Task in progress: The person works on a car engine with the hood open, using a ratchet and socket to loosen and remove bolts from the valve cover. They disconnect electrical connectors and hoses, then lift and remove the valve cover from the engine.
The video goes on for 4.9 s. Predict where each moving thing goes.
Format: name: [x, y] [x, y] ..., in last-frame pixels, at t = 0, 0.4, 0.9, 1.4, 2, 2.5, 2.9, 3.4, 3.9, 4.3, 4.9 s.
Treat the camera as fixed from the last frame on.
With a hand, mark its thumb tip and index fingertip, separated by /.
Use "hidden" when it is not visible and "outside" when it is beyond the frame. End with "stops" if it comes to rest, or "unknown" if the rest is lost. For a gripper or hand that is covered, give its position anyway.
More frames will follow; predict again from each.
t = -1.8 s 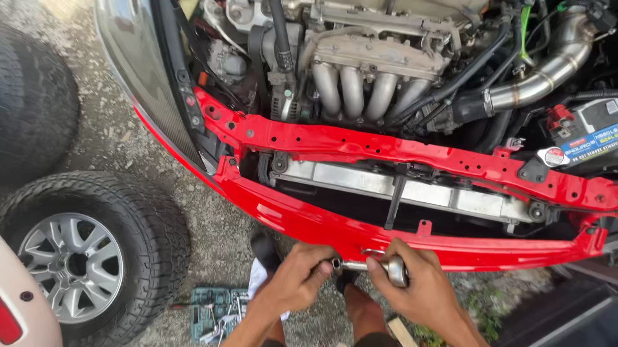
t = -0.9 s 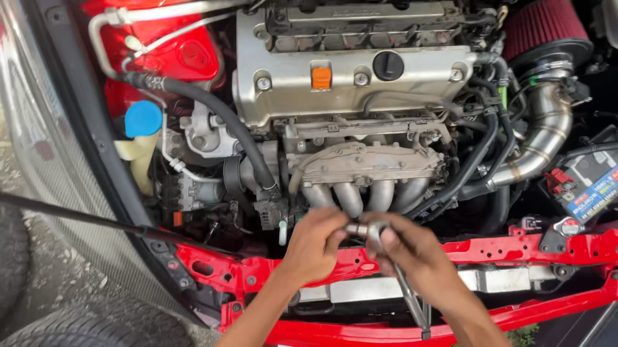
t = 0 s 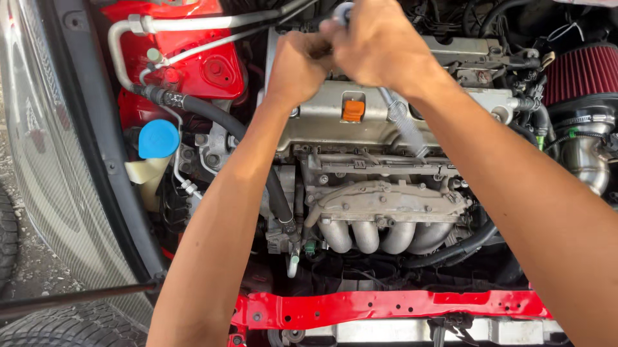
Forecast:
chrome ratchet with extension and socket: [372, 72] [383, 16] [378, 60] [390, 37] [394, 45] [423, 27] [418, 52] [425, 53] [422, 53] [421, 54] [378, 70]
left hand: [341, 61]/[342, 48] [371, 48]/[378, 35] [366, 57]/[366, 51] outside/[410, 15] [407, 0]/[399, 23] [406, 6]/[401, 16] [374, 42]/[378, 47] [381, 48]/[391, 34] [364, 51]/[373, 35] [364, 46]/[377, 44] [359, 46]/[363, 41]
right hand: [334, 24]/[353, 42] [370, 18]/[375, 17] [377, 51]/[358, 53] [387, 90]/[411, 57] [403, 94]/[407, 86] [456, 44]/[457, 34] [438, 78]/[441, 79] [436, 78]/[442, 61] [430, 76]/[434, 76] [427, 72]/[432, 65] [372, 41]/[393, 55]

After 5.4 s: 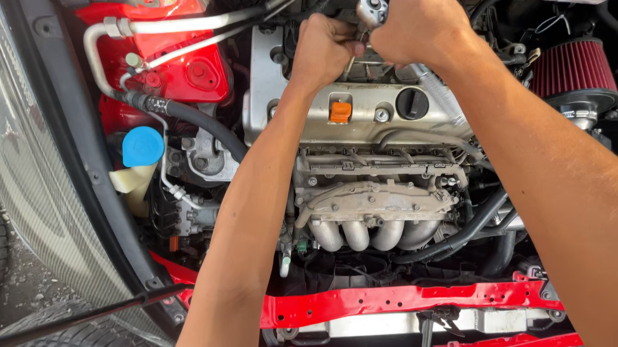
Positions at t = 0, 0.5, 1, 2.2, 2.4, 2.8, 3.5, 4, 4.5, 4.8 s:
chrome ratchet with extension and socket: [415, 66] [401, 44] [384, 68] outside [345, 18] [310, 26] [307, 30] [316, 32] [315, 69] [323, 65]
left hand: [362, 47]/[361, 34] [358, 48]/[351, 30] [353, 45]/[360, 36] [345, 42]/[351, 33] [311, 47]/[325, 38] [290, 55]/[306, 39] [291, 55]/[304, 39] [291, 57]/[303, 40] [294, 57]/[302, 53] [294, 57]/[302, 53]
right hand: [388, 42]/[393, 40] [382, 35]/[390, 20] [372, 43]/[380, 51] [388, 15]/[388, 10] [347, 29]/[359, 31] [310, 40]/[329, 47] [304, 40]/[320, 47] [315, 39]/[328, 44] [303, 92]/[304, 93] [317, 86]/[326, 82]

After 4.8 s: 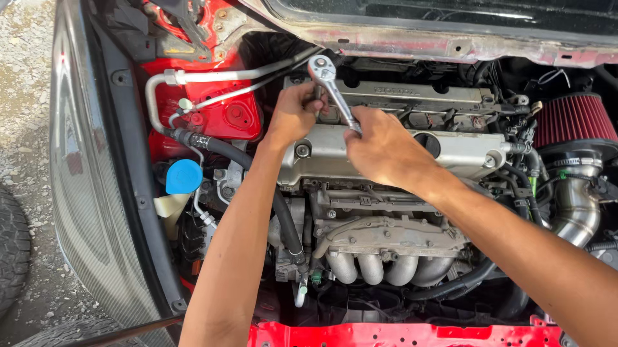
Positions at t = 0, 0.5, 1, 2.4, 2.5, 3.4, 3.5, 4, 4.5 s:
chrome ratchet with extension and socket: [346, 112] [341, 105] [348, 107] [357, 89] [341, 80] [363, 85] [374, 87] [336, 74] [344, 77]
left hand: [319, 102]/[326, 100] [341, 54]/[337, 77] [340, 59]/[333, 83] [326, 92]/[330, 88] [325, 90]/[325, 81] [333, 99]/[333, 94] [332, 102]/[335, 95] [336, 105]/[318, 95] [341, 113]/[323, 105]
right hand: [341, 132]/[348, 128] [348, 140]/[361, 128] [350, 131]/[368, 138] [357, 102]/[379, 77] [328, 90]/[364, 79] [323, 98]/[340, 86] [328, 98]/[347, 84] [324, 86]/[346, 88] [342, 94]/[355, 93]

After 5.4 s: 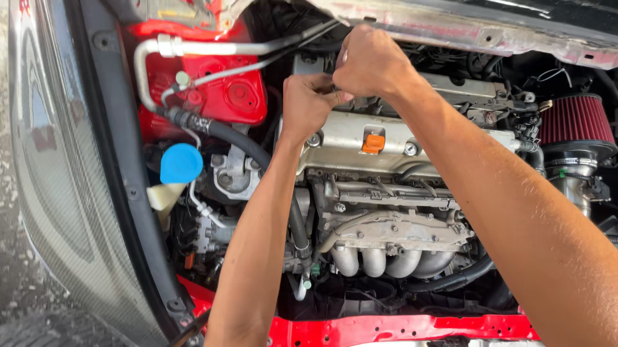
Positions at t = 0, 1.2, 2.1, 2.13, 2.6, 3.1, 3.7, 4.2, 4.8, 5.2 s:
chrome ratchet with extension and socket: [342, 66] [345, 51] [398, 56] [399, 64] [349, 52] [334, 62] [343, 62] [361, 54] [407, 64] [395, 66]
left hand: [349, 93]/[342, 86] [340, 81]/[346, 70] [338, 85]/[343, 75] [337, 86]/[340, 75] [344, 86]/[326, 89] [330, 74]/[335, 85] [342, 93]/[339, 83] [333, 94]/[333, 74] [319, 95]/[322, 84] [364, 96]/[364, 79]
right hand: [349, 83]/[352, 78] [344, 75]/[357, 58] [343, 76]/[349, 51] [344, 78]/[352, 54] [341, 70]/[354, 63] [324, 71]/[346, 65] [338, 75]/[351, 72] [357, 71]/[377, 73] [404, 76]/[420, 89] [403, 79]/[410, 68]

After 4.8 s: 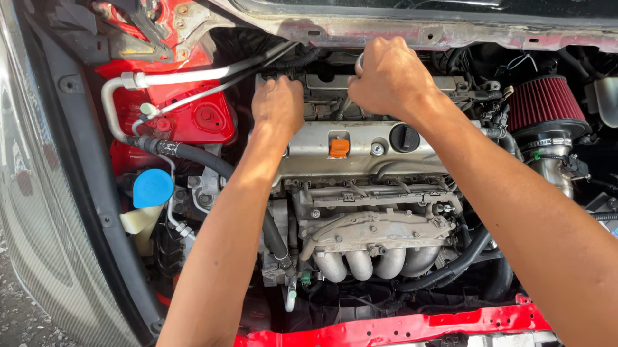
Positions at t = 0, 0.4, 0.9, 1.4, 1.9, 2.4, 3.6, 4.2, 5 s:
chrome ratchet with extension and socket: [359, 69] [352, 73] [366, 73] [368, 71] [477, 115] [490, 280] outside outside outside
left hand: [290, 108]/[292, 99] [328, 104]/[327, 89] [352, 101]/[351, 90] [351, 117]/[345, 99] [333, 118]/[325, 115] [357, 112]/[358, 94] [393, 115]/[402, 107] [409, 115]/[390, 106] outside
right hand: [358, 81]/[375, 90] [361, 84]/[367, 72] [351, 85]/[369, 85] [358, 78]/[378, 80] [456, 121]/[470, 112] [475, 290]/[477, 266] [451, 343]/[452, 330] outside outside

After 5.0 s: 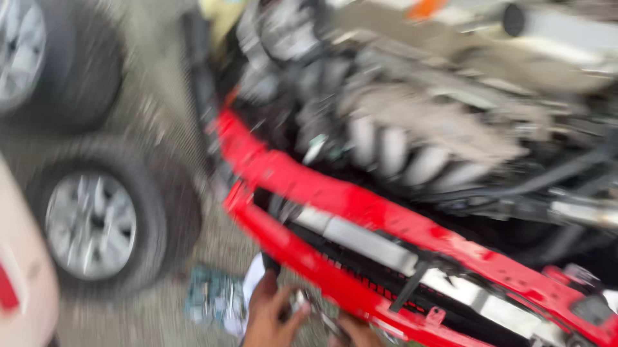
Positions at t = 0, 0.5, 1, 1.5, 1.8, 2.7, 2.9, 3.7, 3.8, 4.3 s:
chrome ratchet with extension and socket: [314, 310] [244, 340] hidden hidden hidden hidden hidden hidden hidden hidden
left hand: [306, 303]/[300, 284] [226, 346]/[245, 346] [228, 329]/[226, 334] [289, 139]/[289, 131] outside outside outside outside outside outside
right hand: [329, 322]/[332, 308] [355, 320]/[359, 311] [366, 345]/[364, 340] [525, 101]/[536, 107] [575, 16]/[589, 24] outside/[590, 4] [573, 2]/outside [567, 8]/[595, 1] [567, 9]/[586, 6] [559, 6]/[604, 10]

